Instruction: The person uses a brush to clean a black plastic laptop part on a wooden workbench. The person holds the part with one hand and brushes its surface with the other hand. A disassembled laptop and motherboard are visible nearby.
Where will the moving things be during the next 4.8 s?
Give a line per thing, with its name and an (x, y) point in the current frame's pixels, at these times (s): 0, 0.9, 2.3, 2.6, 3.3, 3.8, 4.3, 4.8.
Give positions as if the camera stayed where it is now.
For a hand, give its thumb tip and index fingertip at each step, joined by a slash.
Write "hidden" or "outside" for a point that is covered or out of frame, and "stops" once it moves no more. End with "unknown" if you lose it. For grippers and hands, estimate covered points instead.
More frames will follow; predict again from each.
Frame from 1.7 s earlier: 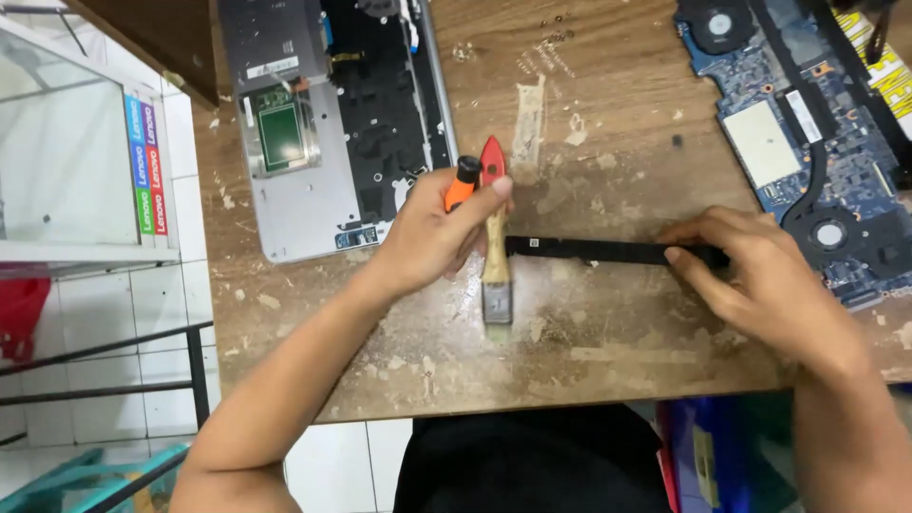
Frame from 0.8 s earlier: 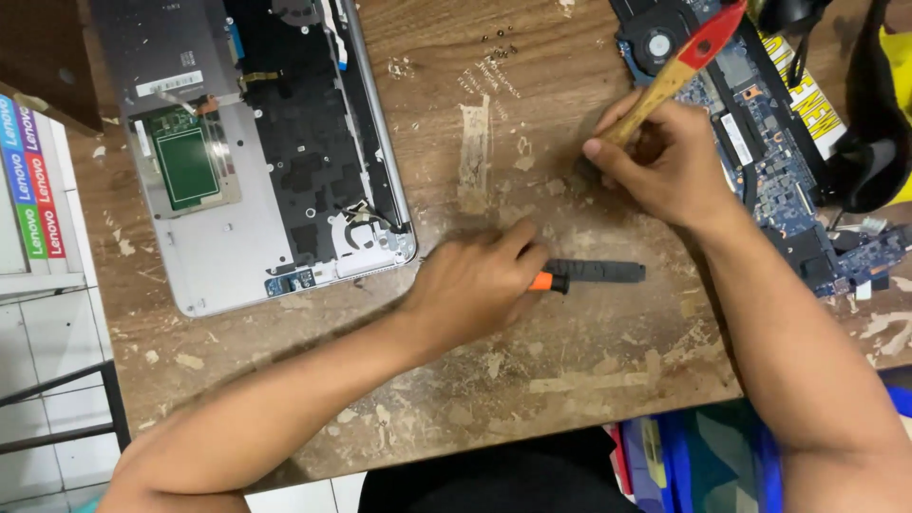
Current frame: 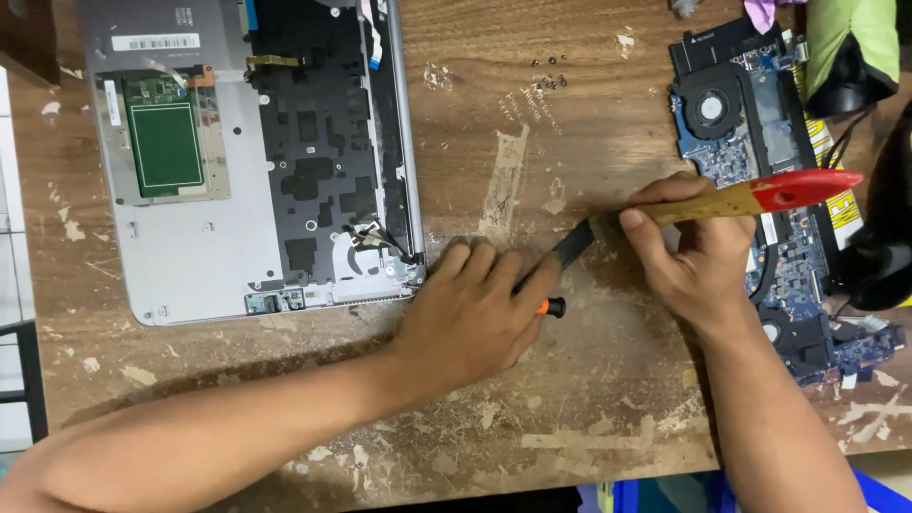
wooden brush with red handle tip: (720, 204) (672, 242) (642, 244) (655, 260) (666, 277) (659, 271) (638, 257) (647, 256)
long black plastic laptop part: (542, 272) (559, 255) (544, 269) stops
left hand: (547, 309)/(548, 257) (553, 326)/(560, 256) (548, 317)/(556, 260) (546, 315)/(544, 276) (548, 313)/(535, 286) stops
right hand: (632, 206)/(643, 206) (611, 207)/(621, 207) (595, 252)/(605, 246) (575, 259)/(576, 242) (578, 258)/(577, 261) (579, 239)/(583, 234) (571, 264)/(572, 257) (571, 264)/(572, 252)

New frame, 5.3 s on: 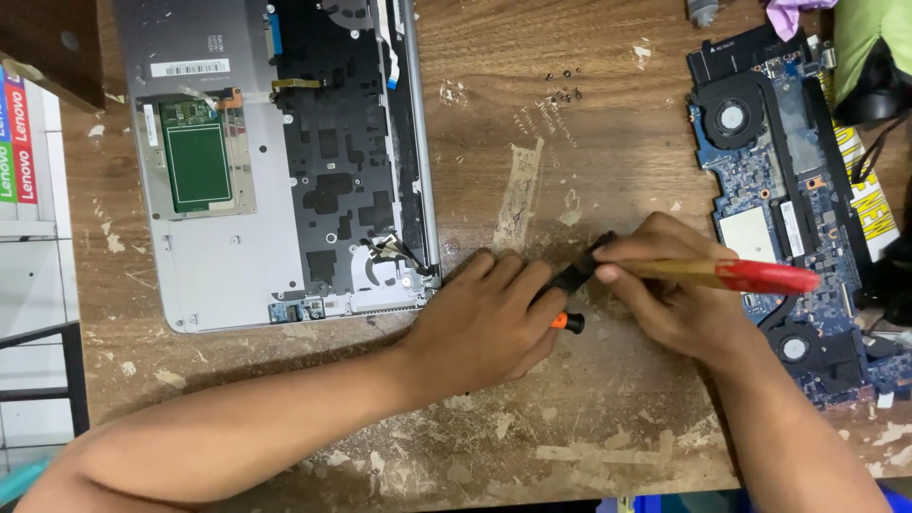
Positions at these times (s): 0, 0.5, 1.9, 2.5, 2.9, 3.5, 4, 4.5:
wooden brush with red handle tip: (698, 272) (680, 259) (719, 197) (728, 191) (713, 203) (699, 206) (684, 230) (672, 258)
orange and black screwdriver: (557, 321) (556, 319) (534, 222) (508, 240) stops
long black plastic laptop part: (557, 284) (556, 284) (592, 299) (547, 362) (547, 362) (547, 362) (548, 325) (546, 325)
left hand: (557, 323)/(548, 297) (555, 324)/(548, 299) (574, 314)/(615, 289) outside (768, 501)/(743, 445) outside (540, 347)/(536, 304) (538, 342)/(524, 325)
right hand: (599, 273)/(599, 253) (599, 254)/(603, 235) (646, 207)/(656, 219) (650, 202)/(649, 209) (627, 220)/(631, 226) (616, 224)/(620, 228) (607, 251)/(614, 254) (604, 255)/(605, 253)

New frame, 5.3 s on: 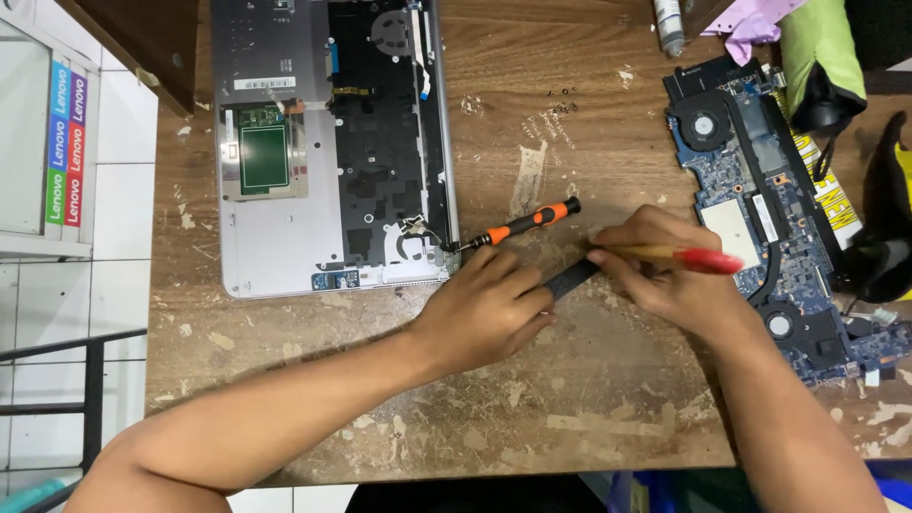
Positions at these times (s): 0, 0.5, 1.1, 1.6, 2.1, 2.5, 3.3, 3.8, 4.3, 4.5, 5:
wooden brush with red handle tip: (660, 255) (640, 264) (651, 260) (642, 261) (640, 257) (654, 253) (663, 253) (670, 244) (661, 252) (660, 251) (677, 243)
left hand: (553, 313)/(542, 302) (552, 310)/(546, 298) (553, 309)/(546, 296) (553, 308)/(544, 300) (554, 308)/(545, 299) (554, 308)/(547, 298) (556, 311)/(546, 297) (551, 307)/(537, 301) (548, 299)/(535, 303) (547, 295)/(535, 301) (549, 310)/(534, 302)
right hand: (589, 254)/(589, 239) (574, 280)/(578, 270) (584, 269)/(581, 255) (581, 279)/(576, 266) (581, 275)/(576, 262) (584, 267)/(584, 255) (589, 265)/(589, 254) (595, 257)/(595, 245) (589, 271)/(590, 255) (588, 273)/(584, 256) (600, 254)/(596, 234)

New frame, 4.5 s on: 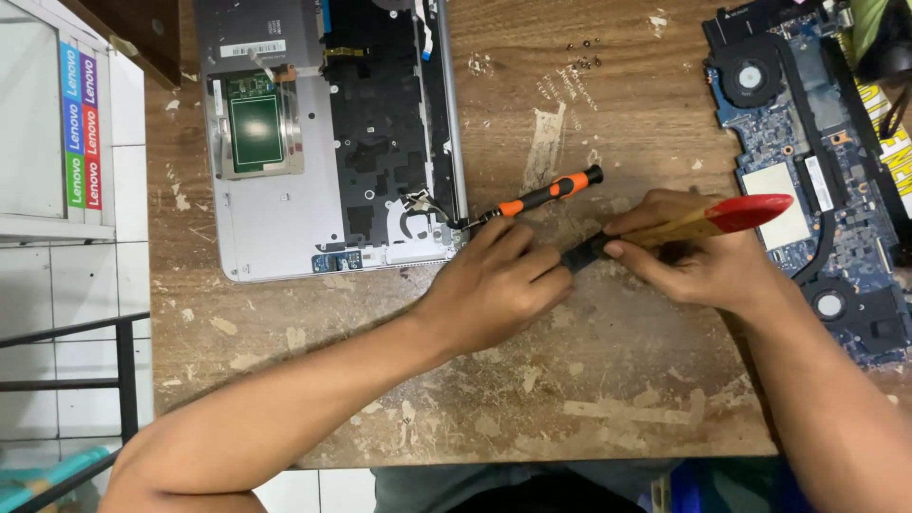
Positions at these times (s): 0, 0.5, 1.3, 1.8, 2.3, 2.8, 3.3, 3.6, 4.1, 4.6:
wooden brush with red handle tip: (693, 225) (713, 215) (692, 225) (682, 200) (669, 226) (665, 224) (675, 205) (670, 204) (709, 200) (685, 212)
right hand: (610, 251)/(606, 232) (624, 229)/(620, 208) (611, 247)/(612, 226) (597, 211)/(599, 200) (583, 235)/(577, 215) (583, 248)/(583, 233) (586, 226)/(588, 204) (591, 222)/(593, 215) (613, 210)/(625, 210) (614, 198)/(626, 190)

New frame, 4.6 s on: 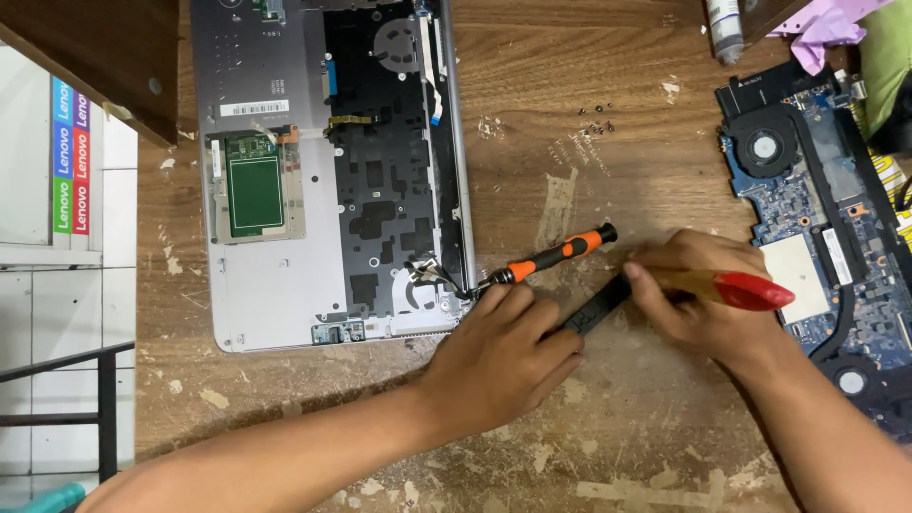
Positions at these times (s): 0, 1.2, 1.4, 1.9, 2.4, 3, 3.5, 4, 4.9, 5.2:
wooden brush with red handle tip: (704, 285) (710, 295) (706, 308) (703, 301) (705, 309) (691, 286) (704, 307) (691, 303) (677, 310) (672, 307)
right hand: (629, 265)/(640, 257) (618, 292)/(621, 292) (605, 294)/(608, 275) (614, 300)/(642, 325) (603, 295)/(608, 278) (611, 296)/(620, 292) (606, 313)/(606, 304) (600, 308)/(599, 287) (593, 315)/(596, 305) (598, 316)/(612, 322)

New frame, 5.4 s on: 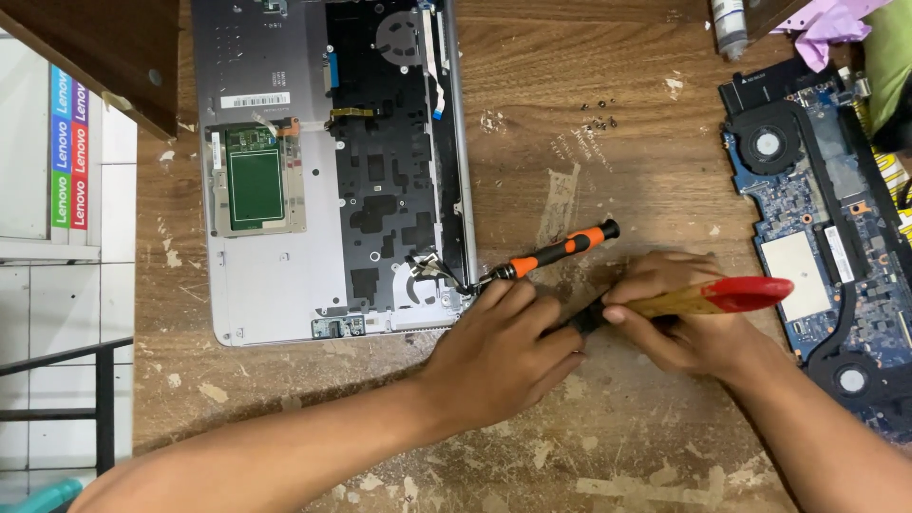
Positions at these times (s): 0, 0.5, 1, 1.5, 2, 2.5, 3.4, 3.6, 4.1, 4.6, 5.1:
wooden brush with red handle tip: (691, 301) (662, 303) (664, 287) (676, 310) (660, 316) (666, 300) (686, 273) (651, 297) stops
left hand: (580, 362)/(572, 344) (582, 357)/(570, 340) (564, 369)/(562, 349) (560, 359)/(558, 364) (568, 357)/(560, 360) (562, 360)/(551, 368) (563, 362)/(553, 374) (566, 361)/(553, 372) (563, 361)/(554, 370) (556, 358)/(562, 355) (557, 355)/(555, 360)
right hand: (603, 311)/(609, 310) (589, 325)/(601, 316) (593, 309)/(595, 297) (598, 316)/(599, 305) (586, 335)/(592, 326) (595, 339)/(594, 328) (614, 305)/(602, 296) (588, 332)/(585, 322) (592, 334)/(599, 334) (586, 333)/(594, 330) (589, 319)/(598, 321)

